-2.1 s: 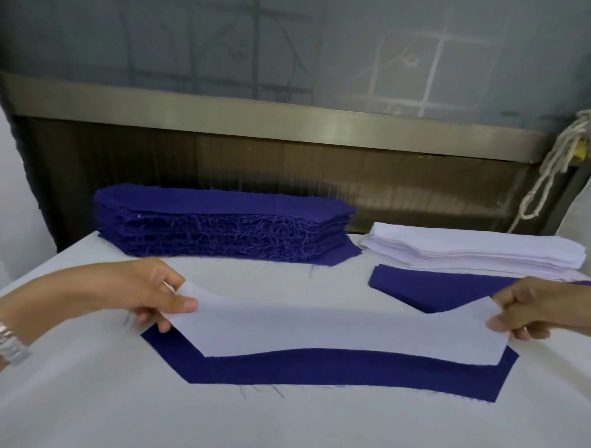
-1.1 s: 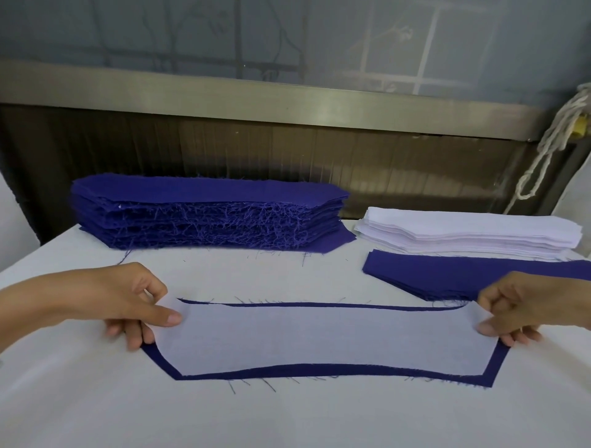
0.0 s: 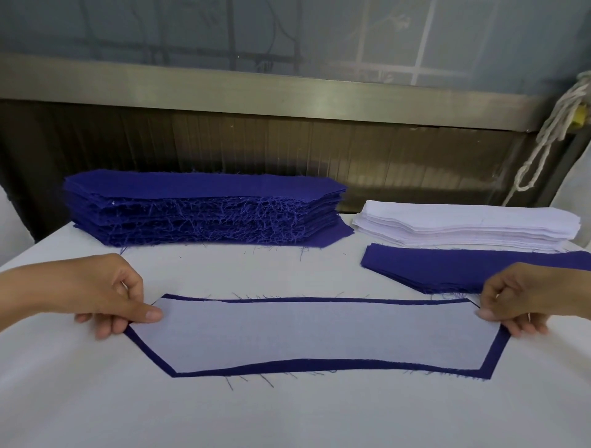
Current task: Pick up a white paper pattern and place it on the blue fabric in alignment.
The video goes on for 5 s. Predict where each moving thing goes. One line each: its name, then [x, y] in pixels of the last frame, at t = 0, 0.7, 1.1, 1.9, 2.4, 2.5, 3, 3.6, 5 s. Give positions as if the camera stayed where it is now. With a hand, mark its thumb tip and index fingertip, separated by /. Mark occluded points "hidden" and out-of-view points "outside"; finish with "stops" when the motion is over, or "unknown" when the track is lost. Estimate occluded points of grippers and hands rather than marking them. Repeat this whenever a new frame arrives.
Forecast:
white paper collar pattern: [319, 332] [335, 343] stops
white paper collar pattern: [469, 217] [469, 217] [469, 217] [468, 214] [468, 214] [468, 214] [468, 215] [469, 214] [479, 190]
left hand: [159, 325]/[128, 322] [242, 280]/[218, 292] [382, 231]/[384, 233] [395, 209]/[384, 206] [394, 208]/[382, 210] [394, 208]/[382, 210] [394, 208]/[383, 212] [395, 208]/[383, 212] [393, 168]/[386, 172]
right hand: [477, 317]/[491, 318] [487, 276]/[494, 280] [522, 214]/[520, 219] [570, 213]/[572, 222] [573, 219]/[571, 227] [573, 220]/[572, 227] [557, 215]/[563, 216] [555, 209]/[555, 207] outside

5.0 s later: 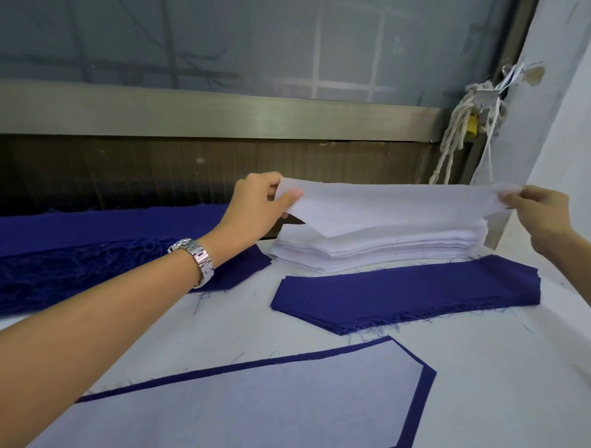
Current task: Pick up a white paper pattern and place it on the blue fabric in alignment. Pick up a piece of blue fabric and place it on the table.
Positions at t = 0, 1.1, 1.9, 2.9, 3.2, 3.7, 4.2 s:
white paper collar pattern: [392, 205] [234, 335] [188, 430] [189, 431] [180, 440] outside outside
left hand: [298, 190]/[293, 194] outside outside outside outside outside [24, 211]/[33, 213]
right hand: [502, 196]/[502, 191] [408, 292]/[414, 292] [398, 374]/[410, 361] [399, 357]/[409, 350] [397, 359]/[414, 353] [313, 268]/[316, 280] [234, 201]/[230, 207]

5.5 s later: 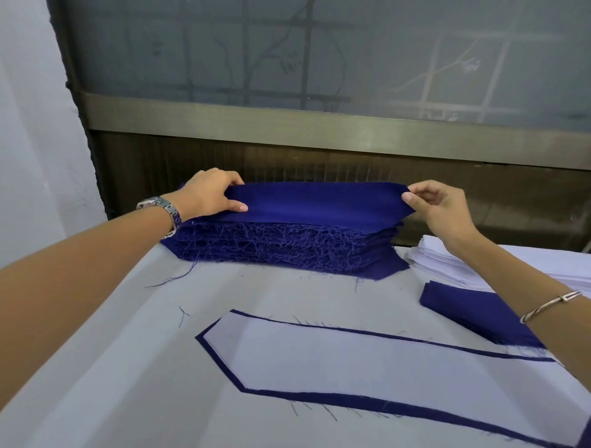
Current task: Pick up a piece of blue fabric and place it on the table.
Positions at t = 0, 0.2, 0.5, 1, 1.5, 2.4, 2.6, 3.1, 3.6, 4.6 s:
blue fabric collar piece: [300, 203] [297, 203] [294, 198] [369, 236] [389, 355] [389, 374] [390, 374] [389, 374] [385, 373] [450, 314]
left hand: [245, 206]/[244, 186] [222, 196]/[217, 186] [197, 177]/[190, 172] [234, 205]/[234, 205] [233, 312]/[241, 308] [236, 335]/[208, 333] [229, 335]/[200, 329] [232, 329]/[224, 324] [233, 327]/[220, 323] [295, 296]/[282, 301]
right hand: [407, 195]/[404, 191] [408, 197]/[405, 192] [424, 189]/[422, 186] [533, 238]/[522, 224] [559, 353]/[571, 353] [565, 382]/[583, 376] [572, 384]/[585, 381] [568, 381]/[572, 378] [567, 374]/[560, 360] outside

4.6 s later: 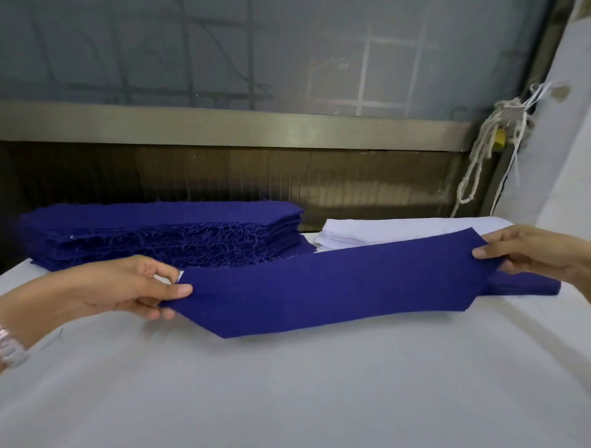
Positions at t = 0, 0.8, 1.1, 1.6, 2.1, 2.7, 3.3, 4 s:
blue fabric collar piece: [337, 285] [435, 265] [434, 271] [434, 273] [425, 275] stops
blue fabric collar piece: [166, 215] [166, 215] [166, 215] [166, 215] [166, 215] [166, 215] [195, 215] [195, 214]
left hand: [190, 296]/[186, 304] [333, 254]/[329, 263] [332, 265]/[327, 274] [335, 266]/[324, 276] [323, 255]/[310, 266] [190, 210]/[188, 212] [81, 211]/[81, 212] [82, 213]/[84, 212]
right hand: [474, 261]/[467, 265] [538, 248]/[551, 253] [535, 261]/[558, 268] [540, 267]/[563, 272] [545, 263]/[558, 258] [349, 206]/[345, 213] [281, 203]/[283, 208] [286, 194]/[288, 185]

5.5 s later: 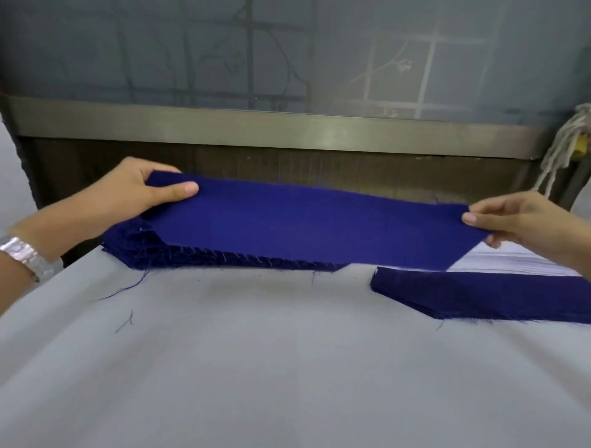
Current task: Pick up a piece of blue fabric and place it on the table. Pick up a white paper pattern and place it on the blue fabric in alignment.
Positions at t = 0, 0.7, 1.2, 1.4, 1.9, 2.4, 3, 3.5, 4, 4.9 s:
blue fabric collar piece: [314, 225] [339, 357] [337, 358] [338, 357] [334, 365] stops
white paper collar pattern: [513, 255] [513, 255] [513, 255] [513, 255] [513, 255] [513, 255] [482, 236] [479, 236] [482, 235] [488, 234]
left hand: [194, 185]/[202, 186] [218, 327]/[203, 336] [207, 330]/[169, 319] [199, 328]/[170, 322] [328, 278]/[312, 285] [397, 228]/[395, 237] [399, 228]/[396, 229] [396, 230]/[395, 231] [397, 231]/[396, 222] [397, 230]/[401, 217]
right hand: [468, 221]/[458, 226] [485, 331]/[495, 338] [489, 342]/[496, 339] [487, 339]/[502, 339] [480, 271]/[499, 285] [578, 241]/[570, 251] [568, 236]/[583, 246] [564, 238]/[566, 240] [568, 240]/[580, 240] [587, 244]/[577, 237]

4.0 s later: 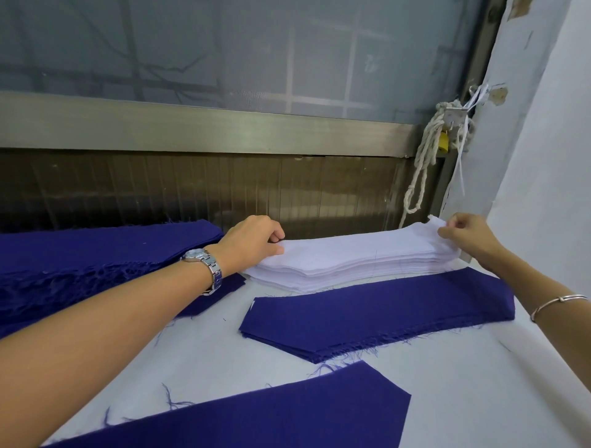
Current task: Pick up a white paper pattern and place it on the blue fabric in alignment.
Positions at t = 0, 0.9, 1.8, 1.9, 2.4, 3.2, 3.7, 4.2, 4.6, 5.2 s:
white paper collar pattern: [360, 248] [368, 245] [290, 255] [256, 291] outside outside outside outside outside outside
left hand: [283, 246]/[283, 234] [283, 244]/[288, 228] [148, 236]/[135, 256] [102, 267]/[109, 281] outside outside outside outside outside outside
right hand: [442, 235]/[452, 235] [457, 237]/[450, 231] [434, 238]/[435, 244] [421, 259]/[417, 260] [365, 341]/[359, 329] [364, 409]/[357, 389] [364, 378]/[384, 385] [374, 388]/[390, 378] [379, 387]/[399, 379] [391, 283]/[399, 296]

